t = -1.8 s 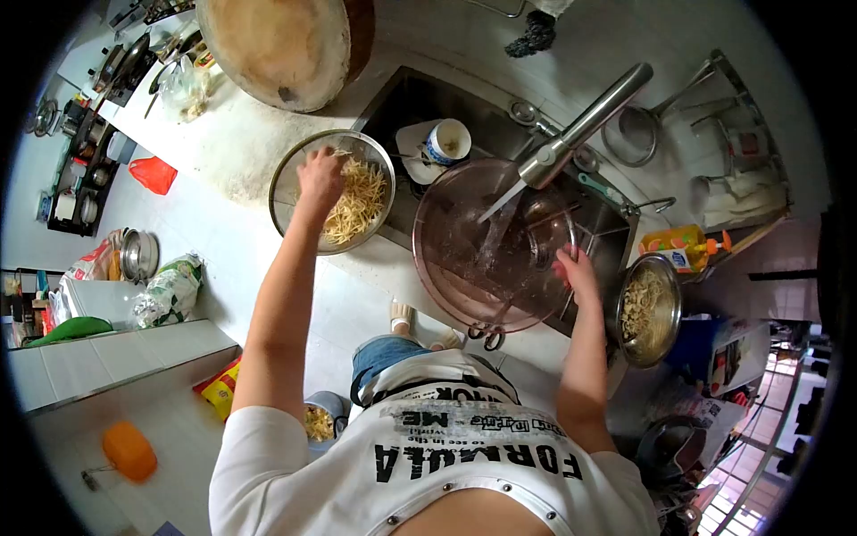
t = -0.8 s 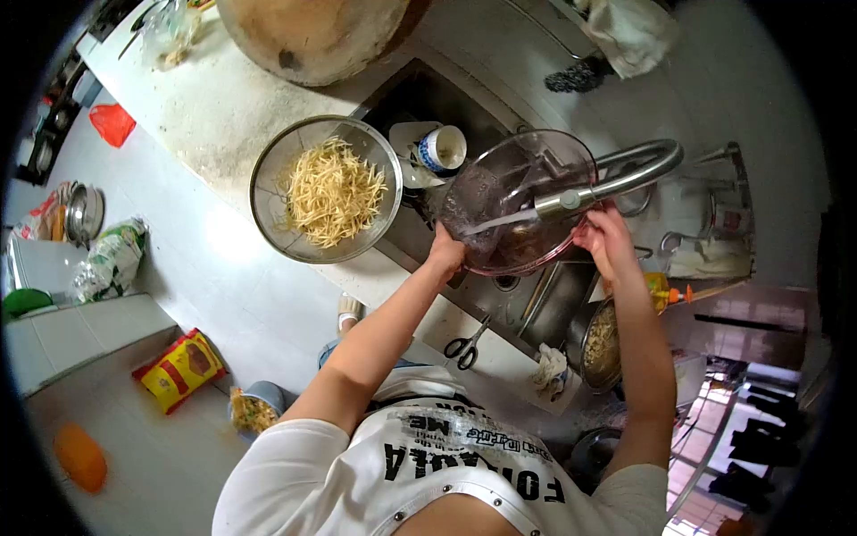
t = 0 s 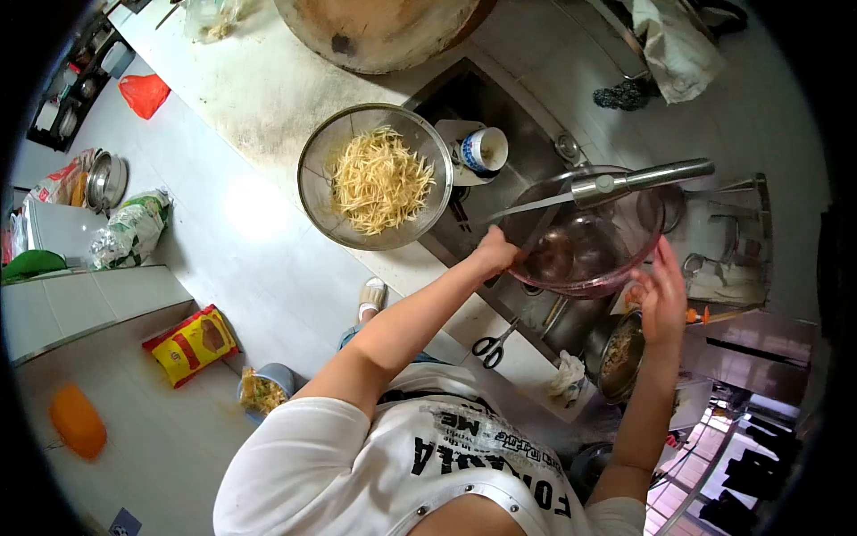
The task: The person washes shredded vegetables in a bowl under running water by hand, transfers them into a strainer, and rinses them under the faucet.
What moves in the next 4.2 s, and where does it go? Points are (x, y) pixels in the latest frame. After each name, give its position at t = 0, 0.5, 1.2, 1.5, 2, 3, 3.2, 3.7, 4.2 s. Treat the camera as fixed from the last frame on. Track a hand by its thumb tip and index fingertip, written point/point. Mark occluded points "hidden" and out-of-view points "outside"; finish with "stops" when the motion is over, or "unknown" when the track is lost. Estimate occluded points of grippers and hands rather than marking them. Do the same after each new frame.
translucent pink plastic basin: (584, 232) (535, 259) (491, 155) (469, 137) (550, 322) (527, 382) (534, 379) (564, 376) (564, 376)
round metal mesh strainer: (375, 177) (375, 177) (363, 169) (337, 134) (479, 181) (529, 269) (528, 263) (520, 219) (491, 197)
pile of pale shredded vegetables: (380, 180) (380, 180) (363, 178) (333, 146) (466, 185) (519, 267) (518, 261) (510, 221) (482, 201)
steel gooseneck faucet: (643, 178) (643, 178) (643, 178) (643, 178) (643, 178) (643, 178) (643, 178) (643, 178) (644, 159)
left hand: (518, 254)/(504, 237) (418, 193)/(411, 157) (309, 204)/(320, 201) (287, 182)/(302, 178) (439, 202)/(445, 203) (486, 298)/(493, 277) (488, 289)/(493, 275) (478, 235)/(487, 230) (450, 198)/(458, 189)
right hand: (658, 263)/(655, 243) (575, 322)/(593, 305) (527, 255)/(511, 239) (493, 250)/(490, 248) (569, 393)/(571, 383) (556, 430)/(558, 427) (557, 429)/(560, 427) (610, 344)/(628, 328) (597, 171)/(604, 164)

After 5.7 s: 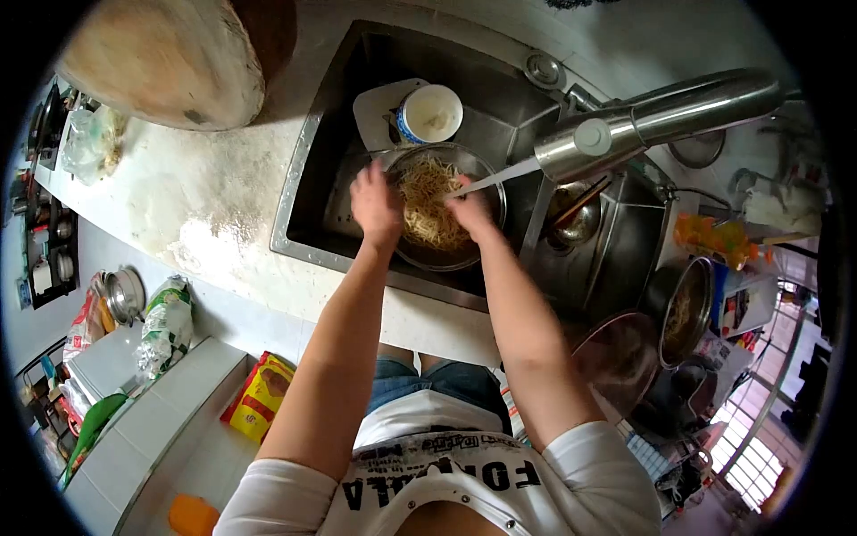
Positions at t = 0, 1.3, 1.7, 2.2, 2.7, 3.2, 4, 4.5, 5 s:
pile of pale shredded vegetables: (431, 205) (444, 203) (449, 201) (444, 201) (447, 200) (438, 204) (444, 204) (442, 199) (434, 217)
left hand: (397, 191)/(386, 180) (429, 174)/(423, 174) (452, 184)/(445, 173) (436, 178)/(427, 179) (448, 189)/(435, 181) (425, 166)/(437, 178) (430, 175)/(420, 187) (429, 172)/(448, 180) (419, 165)/(426, 174)
right hand: (452, 200)/(462, 179) (462, 184)/(477, 183) (464, 198)/(480, 180) (451, 184)/(469, 183) (455, 190)/(468, 166) (441, 189)/(451, 182) (453, 197)/(472, 181) (443, 193)/(453, 185) (429, 179)/(443, 171)

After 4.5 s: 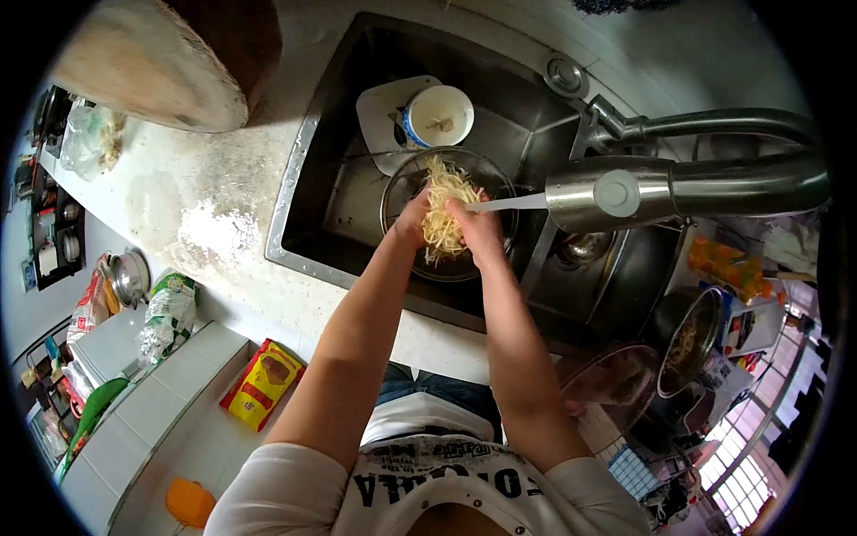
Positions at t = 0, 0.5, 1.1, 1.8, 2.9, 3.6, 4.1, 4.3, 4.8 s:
pile of pale shredded vegetables: (446, 210) (439, 226) (441, 213) (446, 214) (455, 211) (451, 210) (442, 228) (446, 221) (446, 212)
left hand: (434, 179)/(454, 189) (424, 170)/(432, 178) (438, 185)/(419, 193) (436, 194)/(413, 192) (446, 184)/(435, 184) (448, 168)/(449, 186) (417, 176)/(435, 188) (432, 191)/(424, 192) (424, 193)/(428, 189)
right hand: (446, 207)/(459, 196) (435, 185)/(451, 176) (448, 202)/(466, 200) (468, 209)/(485, 195) (472, 202)/(478, 190) (462, 207)/(472, 185) (429, 206)/(429, 189) (452, 219)/(458, 197) (467, 218)/(476, 194)

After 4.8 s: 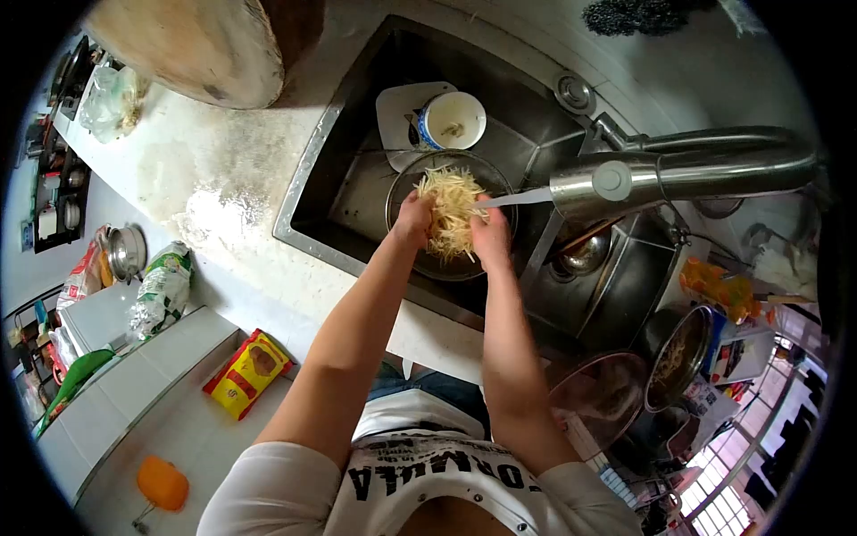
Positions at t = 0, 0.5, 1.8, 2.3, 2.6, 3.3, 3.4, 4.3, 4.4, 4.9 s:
left hand: (432, 191)/(436, 189) (417, 181)/(426, 197) (441, 168)/(458, 180) (434, 176)/(439, 198) (446, 181)/(448, 190) (445, 193)/(440, 197) (446, 192)/(437, 197) (428, 181)/(433, 198) (428, 173)/(442, 194) (441, 195)/(431, 187)
right hand: (472, 218)/(481, 197) (443, 194)/(465, 185) (441, 198)/(452, 189) (439, 190)/(457, 181) (466, 195)/(478, 189) (462, 202)/(472, 197) (465, 204)/(481, 189) (445, 188)/(458, 185) (442, 188)/(456, 182) (471, 220)/(490, 192)

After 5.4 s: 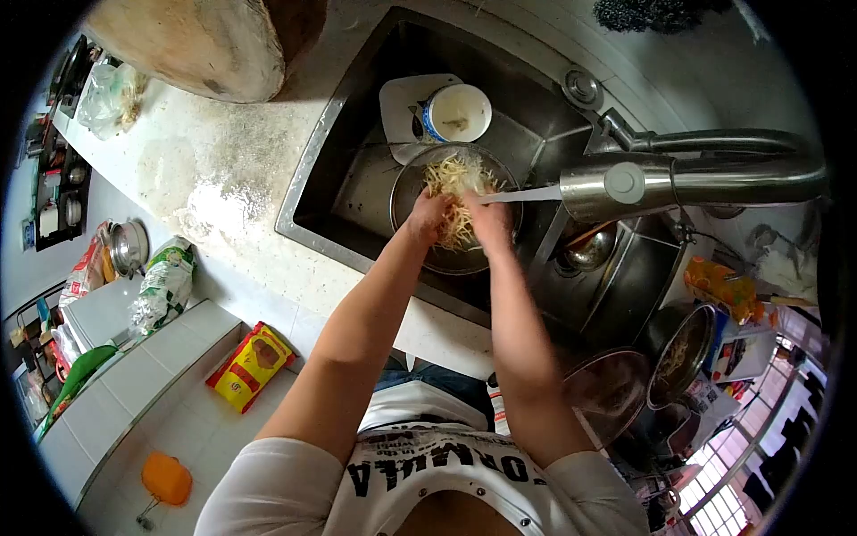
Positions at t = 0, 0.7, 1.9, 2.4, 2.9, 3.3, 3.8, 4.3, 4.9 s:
pile of pale shredded vegetables: (458, 198) (448, 212) (449, 201) (454, 201) (452, 210) (453, 206) (455, 205) (447, 205) (447, 205)
left hand: (453, 189)/(443, 187) (447, 186)/(445, 188) (425, 185)/(436, 193) (432, 166)/(428, 177) (442, 178)/(440, 184) (446, 168)/(455, 184) (468, 197)/(458, 194) (439, 170)/(463, 177) (485, 175)/(476, 182)
right hand: (466, 193)/(480, 184) (465, 200)/(471, 185) (481, 194)/(490, 196) (480, 171)/(480, 166) (464, 205)/(474, 206) (466, 187)/(461, 183) (473, 213)/(483, 192) (482, 174)/(466, 193) (502, 190)/(483, 187)

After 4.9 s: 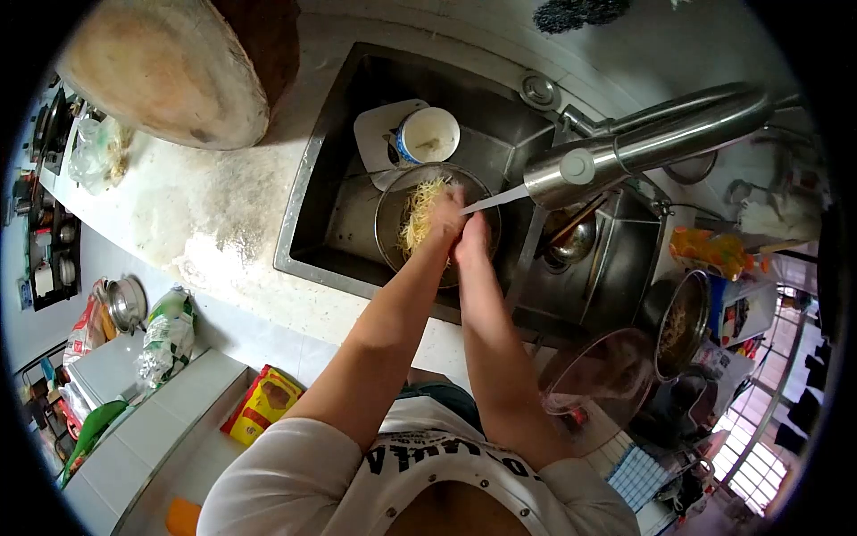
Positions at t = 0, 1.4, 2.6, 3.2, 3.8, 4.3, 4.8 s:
round metal mesh strainer: (438, 225) (438, 225) (438, 225) (442, 224) (442, 231) (433, 226) (459, 211)
pile of pale shredded vegetables: (424, 217) (424, 217) (424, 217) (443, 231) (444, 273) (411, 264) (437, 240)
left hand: (462, 189)/(455, 197) (438, 224)/(447, 198) (424, 210)/(422, 206) (394, 226)/(390, 230) (357, 252)/(384, 212) (364, 258)/(383, 217) (390, 240)/(409, 202)
right hand: (479, 200)/(462, 200) (464, 186)/(459, 185) (486, 172)/(473, 178) (480, 266)/(505, 258) (530, 253)/(534, 243) (477, 237)/(483, 223) (469, 233)/(467, 196)

